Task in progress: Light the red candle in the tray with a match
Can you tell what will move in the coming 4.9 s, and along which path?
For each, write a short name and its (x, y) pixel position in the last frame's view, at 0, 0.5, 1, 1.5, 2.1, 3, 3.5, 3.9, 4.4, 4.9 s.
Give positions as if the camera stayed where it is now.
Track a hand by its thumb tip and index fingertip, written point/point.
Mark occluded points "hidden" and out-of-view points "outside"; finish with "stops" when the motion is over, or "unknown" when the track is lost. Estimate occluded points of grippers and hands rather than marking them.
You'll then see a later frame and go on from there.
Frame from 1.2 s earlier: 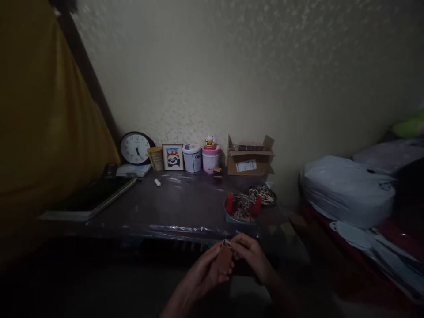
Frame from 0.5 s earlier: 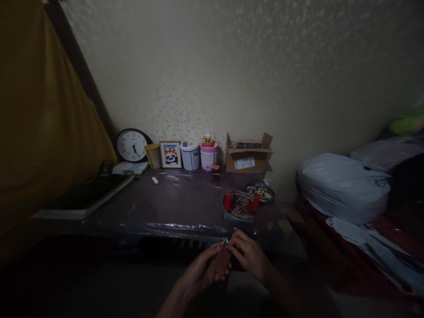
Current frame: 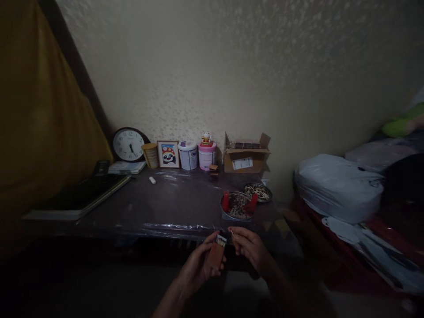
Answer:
small brown matchbox: (217, 252) (212, 252) (209, 252) (215, 256) (212, 253) (209, 241) (214, 235) (217, 233) stops
wooden matchstick: (232, 233) (231, 233) (224, 237) (225, 236) (226, 235) (225, 231) (225, 228) (224, 230) (226, 224) (232, 218)
left hand: (213, 244)/(219, 232) (209, 241)/(217, 231) (208, 239)/(215, 233) (214, 245)/(220, 240) (210, 239)/(216, 236) (206, 229)/(211, 233) (210, 230)/(213, 224) (213, 231)/(214, 225) stops
right hand: (233, 234)/(228, 231) (232, 236)/(230, 239) (228, 239)/(224, 241) (227, 249)/(217, 250) (231, 233)/(228, 234) (215, 246)/(214, 242) (231, 227)/(229, 228) (230, 232)/(226, 231) (234, 230)/(228, 230) (241, 222)/(237, 223)

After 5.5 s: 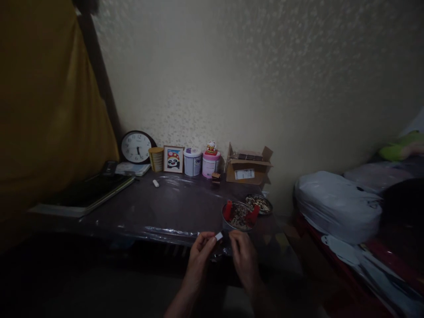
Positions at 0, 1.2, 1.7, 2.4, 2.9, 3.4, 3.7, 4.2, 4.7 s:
small brown matchbox: (218, 239) (218, 239) (210, 234) stops
wooden matchstick: (227, 234) (236, 230) (237, 228) (239, 226) (239, 219) (237, 211) (236, 207) (235, 204) (234, 204)
left hand: (214, 238)/(214, 236) (213, 239)/(213, 238) (206, 235)/(207, 236) stops
right hand: (237, 239)/(231, 238) (244, 232)/(239, 233) unknown

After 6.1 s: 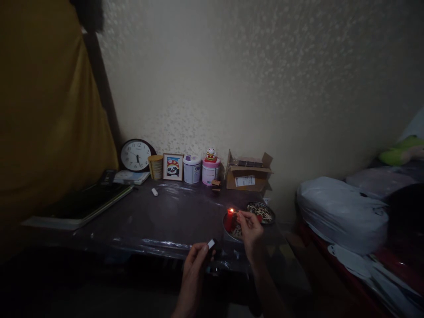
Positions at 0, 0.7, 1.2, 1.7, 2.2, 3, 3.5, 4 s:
wooden matchstick: (235, 213) (235, 212) (235, 212) (256, 210) (268, 218) hidden hidden hidden
right hand: (240, 214)/(239, 215) (239, 214)/(238, 214) (240, 214)/(240, 214) (264, 212)/(263, 213) (273, 218)/(274, 220) unknown

